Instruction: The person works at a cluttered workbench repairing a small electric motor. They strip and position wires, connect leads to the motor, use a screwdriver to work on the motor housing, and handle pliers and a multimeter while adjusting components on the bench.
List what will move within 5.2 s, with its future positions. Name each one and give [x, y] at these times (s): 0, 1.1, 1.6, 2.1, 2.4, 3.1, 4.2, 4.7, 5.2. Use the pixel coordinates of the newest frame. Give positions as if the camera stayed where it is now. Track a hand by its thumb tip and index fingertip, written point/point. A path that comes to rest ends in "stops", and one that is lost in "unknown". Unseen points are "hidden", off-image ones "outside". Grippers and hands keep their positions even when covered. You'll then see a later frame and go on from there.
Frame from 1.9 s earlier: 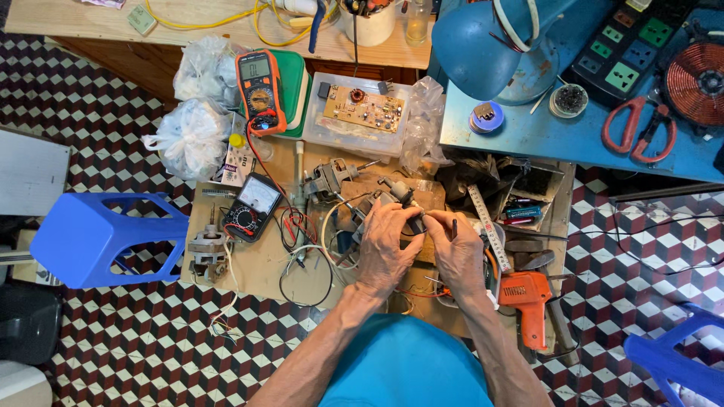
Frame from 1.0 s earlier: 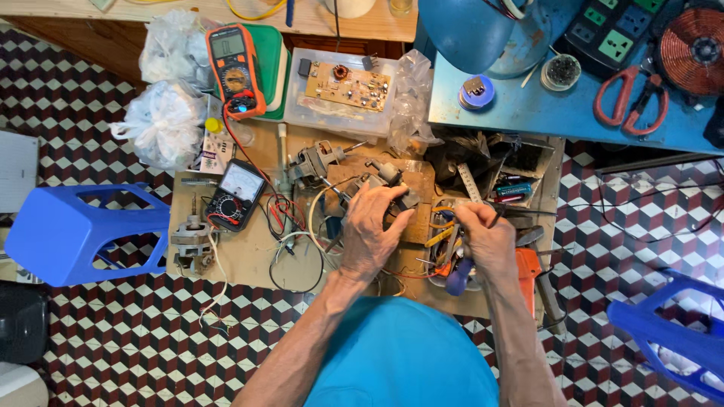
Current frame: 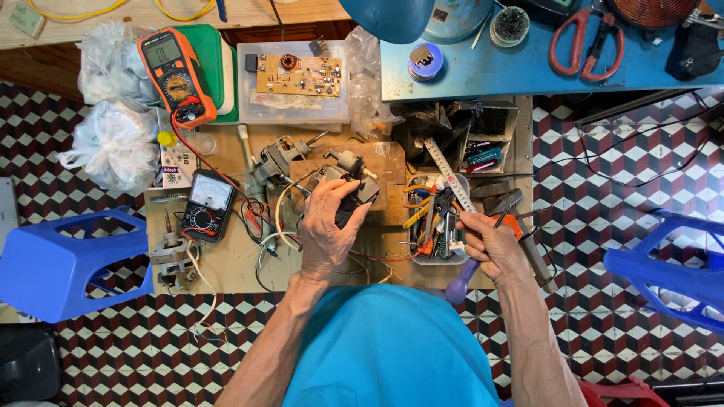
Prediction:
small grey electric motor with wires: [345, 187] [349, 182] [341, 186] [359, 202] [360, 205] [356, 209] [357, 206] [343, 202] [340, 177]
screwdriver with purple-blue handle: [480, 249] [490, 221] [407, 178] [423, 193] [423, 196] [422, 201] [422, 206] [429, 211] [435, 187]
small black capacitor: [368, 190] [377, 180] [374, 175] [391, 178] [390, 181] [393, 186] [396, 192] [404, 194] [402, 176]
left hand: [366, 207]/[353, 184] [362, 204]/[327, 163] [358, 205]/[325, 170] [356, 207]/[341, 184] [353, 208]/[342, 188] [351, 212]/[342, 192] [355, 218]/[339, 191] [363, 219]/[331, 190] [366, 194]/[332, 161]
right hand: [466, 214]/[461, 217] [482, 189]/[470, 192] [373, 173]/[381, 166] [402, 174]/[385, 168] [401, 178]/[385, 175] [406, 185]/[394, 184] [406, 193]/[398, 182] [410, 195]/[406, 182] [410, 166]/[405, 171]

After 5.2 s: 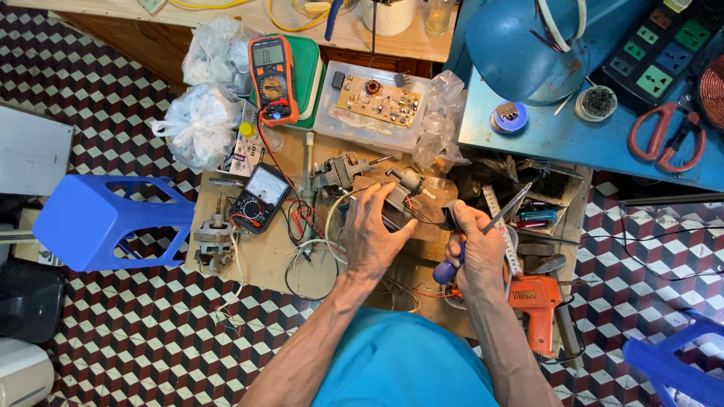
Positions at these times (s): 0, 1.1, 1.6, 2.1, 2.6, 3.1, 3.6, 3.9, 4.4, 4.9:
screwdriver with purple-blue handle: [483, 233] [483, 215] [474, 227] [480, 232] [483, 231] [490, 234] [487, 235] [474, 227] [441, 219] [443, 215]
small black capacitor: [451, 215] [460, 217] [453, 230] [435, 221] [444, 218] [453, 213] [448, 214] [430, 210] hidden hidden
right hand: [463, 207]/[455, 210] [458, 202]/[459, 208] [452, 213]/[458, 236] [461, 211]/[457, 227] [460, 220]/[455, 226] [467, 220]/[460, 219] [463, 221]/[456, 221] [446, 215]/[447, 212] [420, 209]/[418, 201] [421, 202]/[423, 203]

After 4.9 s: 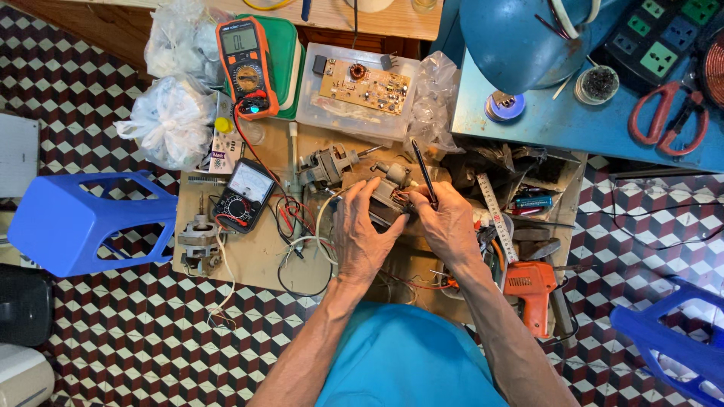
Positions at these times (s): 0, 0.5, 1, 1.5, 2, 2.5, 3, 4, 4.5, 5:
screwdriver with purple-blue handle: [437, 206] [434, 210] [437, 213] [446, 213] [454, 213] [457, 205] [456, 201] [457, 205] [460, 205] [464, 210]
left hand: [403, 221]/[374, 180] [396, 219]/[367, 179] [401, 220]/[349, 167] [403, 221]/[349, 168] [411, 211]/[401, 181] [415, 199]/[415, 188] [413, 199]/[417, 190] [417, 203]/[416, 194] stops
right hand: [414, 194]/[415, 194] [410, 199]/[412, 201] [415, 206]/[418, 208] [421, 206]/[424, 210] [430, 204]/[425, 206] [433, 198]/[430, 202] [433, 190]/[430, 195] [433, 197]/[434, 202] [436, 196]/[436, 202] [438, 203]/[436, 207]

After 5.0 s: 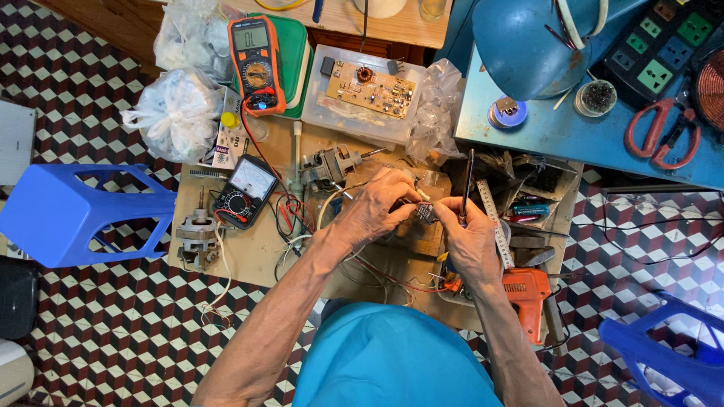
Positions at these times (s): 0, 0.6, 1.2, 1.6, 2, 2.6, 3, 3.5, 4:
screwdriver with purple-blue handle: [463, 215] [461, 214] [454, 219] [458, 222] [486, 275] [498, 289] [490, 291] [490, 268] [490, 268]
left hand: [415, 209]/[415, 201] [414, 204]/[413, 197] [413, 204]/[413, 198] [411, 203]/[413, 195] [406, 200]/[405, 193] [411, 192]/[411, 185] [413, 197]/[415, 188] [401, 203]/[403, 196] [396, 206]/[399, 198]
right hand: [438, 206]/[435, 210] [438, 205]/[431, 206] [430, 208]/[430, 207] [429, 208]/[429, 204] [459, 258]/[468, 240] [479, 268]/[498, 250] [476, 271]/[498, 257] [447, 231]/[457, 235] [453, 242]/[468, 239]

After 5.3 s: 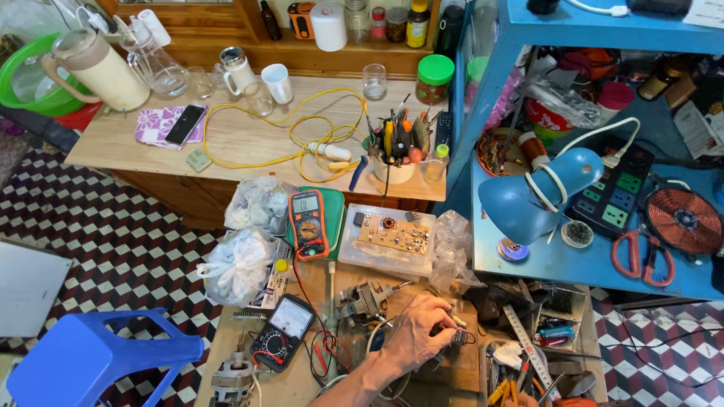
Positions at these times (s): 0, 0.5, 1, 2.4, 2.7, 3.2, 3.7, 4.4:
red-handled scissors: [643, 254] [643, 254] [643, 254] outside outside outside outside outside
left hand: [453, 331]/[451, 330] [455, 333]/[455, 334] [441, 333]/[441, 327] [444, 337]/[443, 330] [423, 309]/[431, 299] [442, 331]/[443, 319] stops
right hand: [492, 378]/[500, 384] [494, 373]/[497, 392] [510, 378]/[514, 386] outside/[565, 405] outside outside outside outside

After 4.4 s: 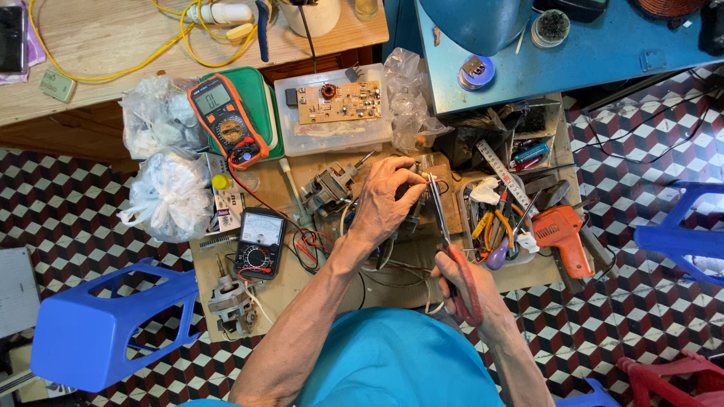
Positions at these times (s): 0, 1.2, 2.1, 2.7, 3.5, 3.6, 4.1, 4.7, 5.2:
red-handled scissors: [455, 260] [453, 257] [448, 249] [498, 248] [519, 207] [534, 206] [534, 206] [534, 206] [518, 205]
left hand: [421, 188]/[419, 183] [421, 188]/[421, 183] [420, 191]/[420, 184] [430, 187]/[426, 177] [419, 194]/[413, 191] [422, 197]/[415, 192] [425, 209]/[419, 214] [435, 199]/[421, 186] [433, 193]/[430, 188]
right hand: [442, 257]/[436, 277] [436, 255]/[434, 275] [428, 248]/[437, 256] [463, 243]/[473, 239] [491, 194]/[499, 179] [456, 200]/[450, 180] [426, 179]/[425, 185] [435, 192]/[429, 189] [492, 210]/[485, 208]

